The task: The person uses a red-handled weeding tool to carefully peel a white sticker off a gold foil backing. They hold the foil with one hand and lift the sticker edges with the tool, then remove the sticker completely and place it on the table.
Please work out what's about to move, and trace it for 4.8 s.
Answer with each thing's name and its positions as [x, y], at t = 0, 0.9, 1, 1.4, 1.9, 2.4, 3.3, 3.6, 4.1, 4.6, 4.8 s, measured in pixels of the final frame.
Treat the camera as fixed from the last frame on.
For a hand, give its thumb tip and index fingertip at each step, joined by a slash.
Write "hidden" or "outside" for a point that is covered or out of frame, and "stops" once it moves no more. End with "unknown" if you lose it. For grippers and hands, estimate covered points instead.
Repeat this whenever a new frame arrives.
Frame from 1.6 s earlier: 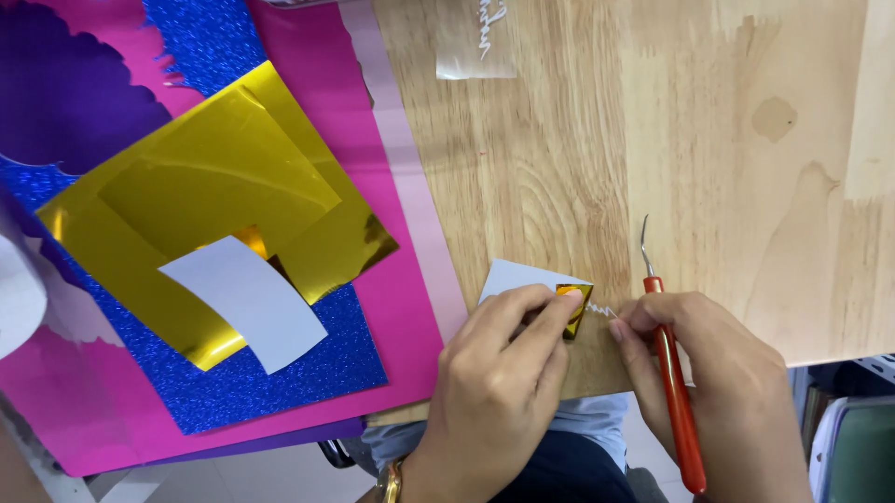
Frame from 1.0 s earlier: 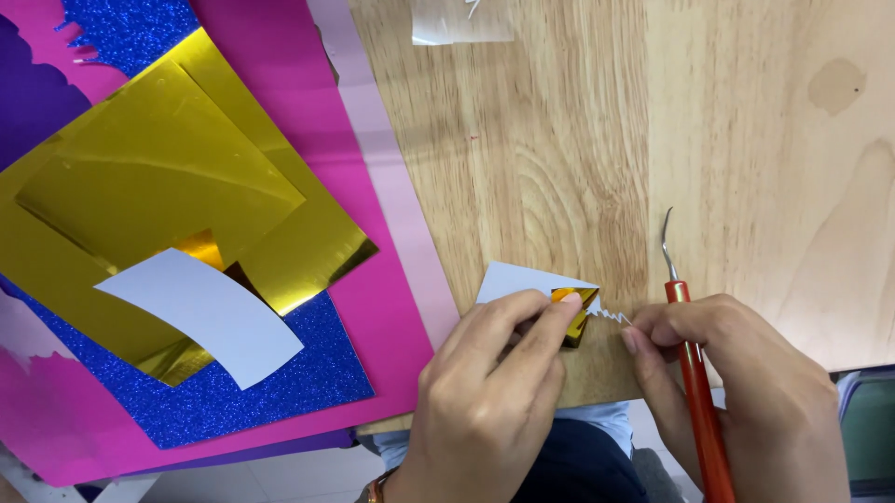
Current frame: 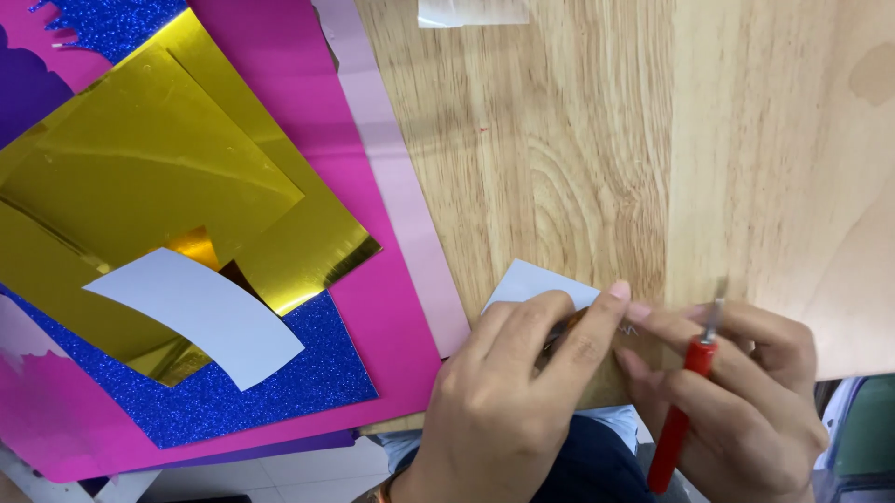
small gold foil piece with white back: [543, 300] [561, 298] [563, 299] [561, 296] [559, 295] [559, 294] [557, 290] [564, 293] stops
white script sticker on clear film: [625, 328] [618, 316] [617, 317] [618, 316] [618, 315] [617, 315] [613, 310] [619, 317] stops
left hand: [583, 321]/[618, 289] [608, 316]/[599, 317] [607, 318]/[597, 317] [600, 324]/[594, 319] [597, 318]/[592, 310] [587, 309]/[590, 306] [590, 308]/[603, 323] [640, 341]/[605, 312] [600, 342]/[625, 324] [579, 335]/[604, 336] [577, 337]/[605, 331]
right hand: [627, 336]/[648, 373] [617, 351]/[631, 366] [618, 353]/[625, 366] [627, 344]/[646, 365] [626, 341]/[647, 366] [625, 343]/[647, 364] [628, 342]/[641, 360] [632, 357]/[645, 366] [629, 347]/[639, 362] [624, 348]/[649, 376] [624, 348]/[650, 376]

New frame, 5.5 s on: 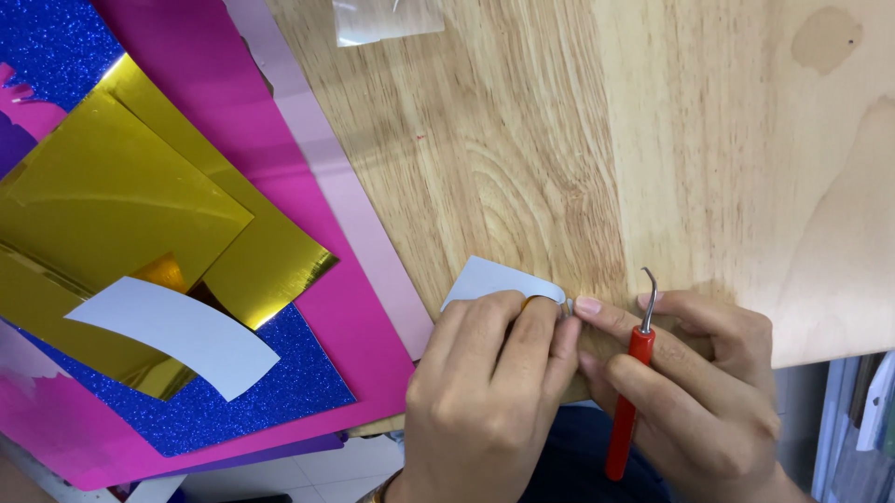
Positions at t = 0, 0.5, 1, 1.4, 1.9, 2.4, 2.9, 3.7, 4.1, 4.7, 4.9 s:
red-handled weeding tool: [633, 373] [632, 374] [630, 376] [631, 376] [668, 389] [698, 402] [688, 392] [692, 398] [682, 404] stops
left hand: [569, 313]/[551, 309] [554, 310]/[549, 306] [540, 304]/[544, 303] [543, 302]/[543, 302] [555, 308]/[550, 303] [549, 295]/[546, 319] [548, 297]/[567, 313] [551, 301]/[555, 308] [539, 294]/[554, 296] [538, 290]/[559, 301] [541, 286]/[558, 298]
right hand: [589, 342]/[602, 359] [582, 343]/[599, 355] [586, 352]/[604, 362] [586, 351]/[611, 369] [599, 399]/[616, 372] [689, 433]/[695, 389] [691, 402]/[671, 378] [703, 414]/[678, 387] [678, 405]/[665, 385] stops

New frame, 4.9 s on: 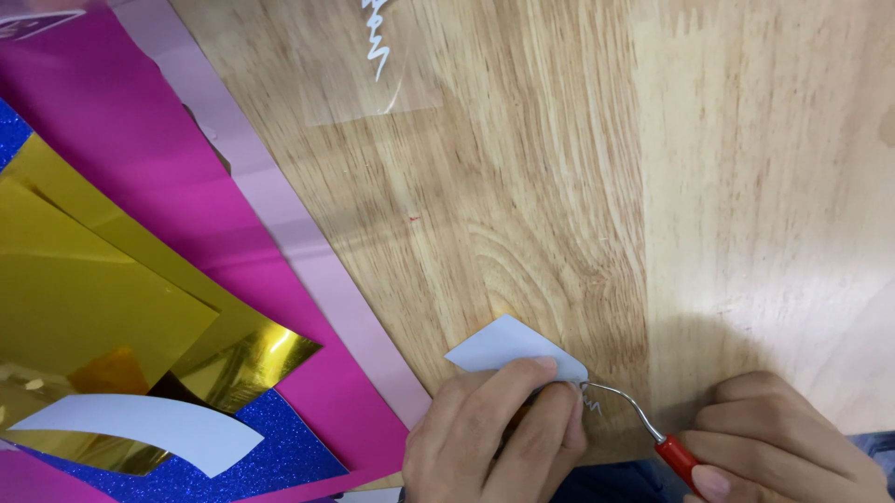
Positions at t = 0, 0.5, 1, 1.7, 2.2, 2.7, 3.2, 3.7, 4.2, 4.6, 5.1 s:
red-handled weeding tool: [694, 475] [690, 474] [686, 473] [691, 475] [684, 475] [681, 473] [680, 472] [680, 474] [783, 502] outside outside
small gold foil piece with white back: [516, 355] [515, 353] [515, 352] [515, 353] [515, 354] [517, 352] [515, 351] [516, 352] [526, 355] [483, 346] [539, 354]
white script sticker on clear film: [589, 400] [592, 398] [590, 398] [591, 398] [592, 397] [592, 396] [592, 398] [593, 399] [599, 416] [538, 378] [589, 387]
left hand: [550, 369]/[570, 384] [561, 371]/[567, 383] [560, 374]/[565, 380] [535, 364]/[569, 387] [541, 365]/[570, 386] [563, 371]/[569, 381] [561, 374]/[562, 379] [564, 377]/[565, 381] [575, 405]/[571, 387] [522, 358]/[520, 366] [576, 369]/[568, 365]
right hand: [692, 483]/[682, 456] [678, 473]/[674, 448] [671, 466]/[676, 453] [685, 475]/[678, 448] [675, 475]/[673, 447] [670, 466]/[673, 448] [668, 463]/[672, 449] [667, 464]/[672, 448] [748, 487]/[776, 473] outside outside

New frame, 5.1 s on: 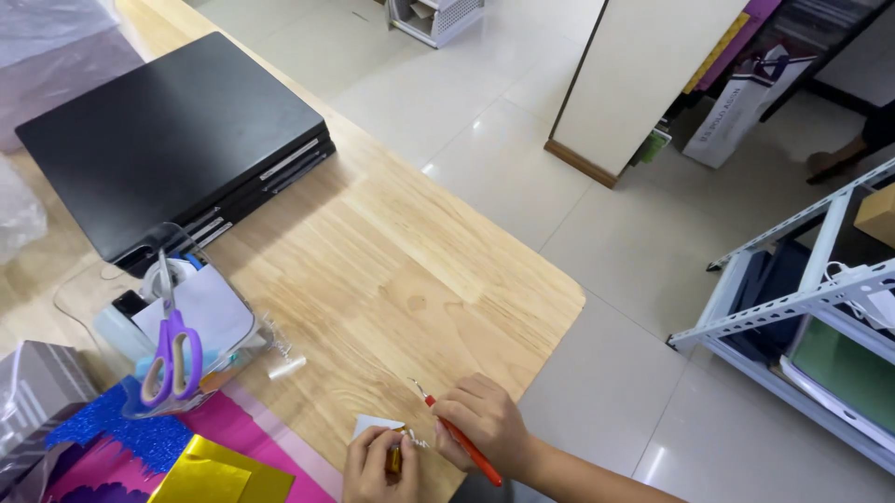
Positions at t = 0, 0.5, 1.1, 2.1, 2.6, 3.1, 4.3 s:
red-handled weeding tool: [459, 436] [452, 434] [476, 456] [428, 435] [436, 431] [444, 442] [456, 474]
small gold foil piece with white back: [382, 435] [369, 448] [370, 442] hidden hidden [378, 428] [362, 412]
white script sticker on clear film: [417, 440] [408, 452] [409, 441] [406, 421] [416, 418] hidden [407, 432]
right hand: [437, 415]/[437, 415] [433, 423]/[430, 415] [453, 442]/[434, 437] [430, 424]/[422, 426] [439, 421]/[429, 419] [434, 452]/[430, 446] [442, 474]/[430, 470]

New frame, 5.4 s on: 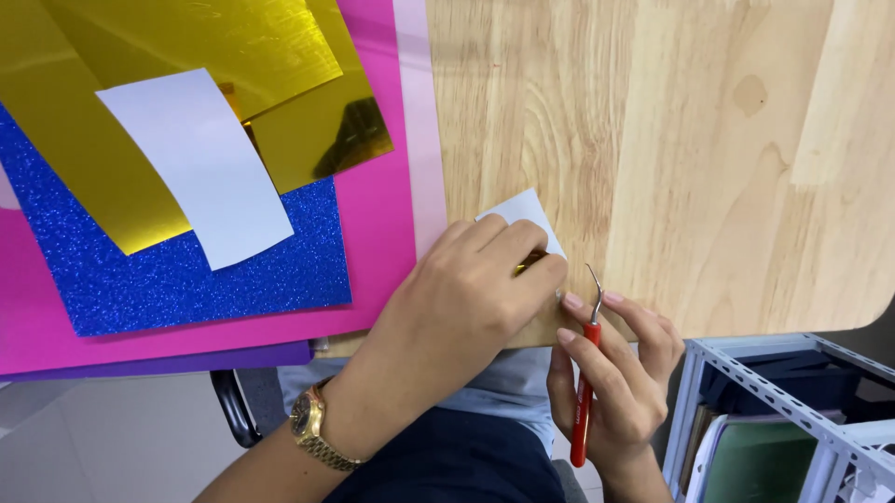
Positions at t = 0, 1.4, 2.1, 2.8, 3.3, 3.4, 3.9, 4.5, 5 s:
red-handled weeding tool: [587, 366] [589, 373] [583, 384] [601, 373] stops
small gold foil piece with white back: [522, 231] [532, 231] [537, 240] [537, 220] [543, 217] [542, 217] [536, 214] [535, 210] [534, 206]
white script sticker on clear film: [559, 293] [559, 290] [560, 292] [566, 276] [567, 272] [566, 271] [560, 270] [558, 268] [553, 266]
left hand: [545, 277]/[532, 286] [547, 286]/[548, 279] [550, 292]/[556, 274] [554, 270]/[557, 263] [540, 256]/[552, 261] [546, 256]/[555, 253] [518, 241]/[546, 241] [519, 234]/[542, 238] [513, 221]/[539, 231]
right hand: [565, 340]/[565, 340] [568, 351]/[563, 346] [572, 361]/[554, 353] [580, 379]/[579, 349] [586, 373]/[582, 348] [590, 372]/[583, 348] [585, 368]/[580, 352] stops

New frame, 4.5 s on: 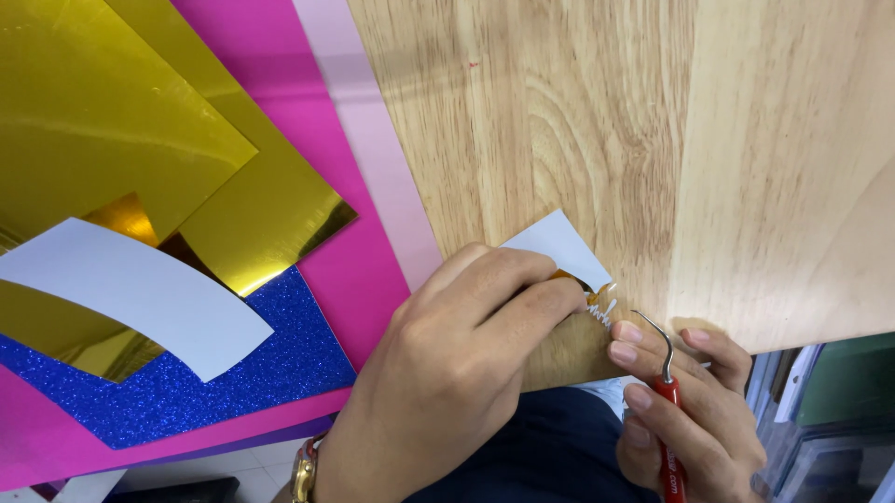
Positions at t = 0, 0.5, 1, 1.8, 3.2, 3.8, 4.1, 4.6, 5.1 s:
red-handled weeding tool: [670, 425] [668, 425] [666, 426] [667, 426] [668, 421] [665, 421] [665, 420] [629, 399] [619, 386]
white script sticker on clear film: [601, 310] [594, 311] [593, 311] [601, 312] [596, 309] [593, 311] [593, 309] [584, 299] [592, 292]
left hand: [539, 297]/[571, 300] [528, 287]/[566, 296] [520, 296]/[568, 282] [581, 280]/[607, 236] [583, 283]/[573, 287] [564, 272]/[564, 284] [547, 288]/[569, 284] [569, 297]/[555, 282] [553, 287]/[558, 277]
right hand: [643, 419]/[638, 400] [645, 419]/[638, 398] [643, 421]/[639, 400] [635, 418]/[630, 392] [637, 407]/[630, 387] [634, 405]/[630, 390] [628, 397]/[630, 388] [584, 377]/[586, 361] [577, 360]/[579, 346]

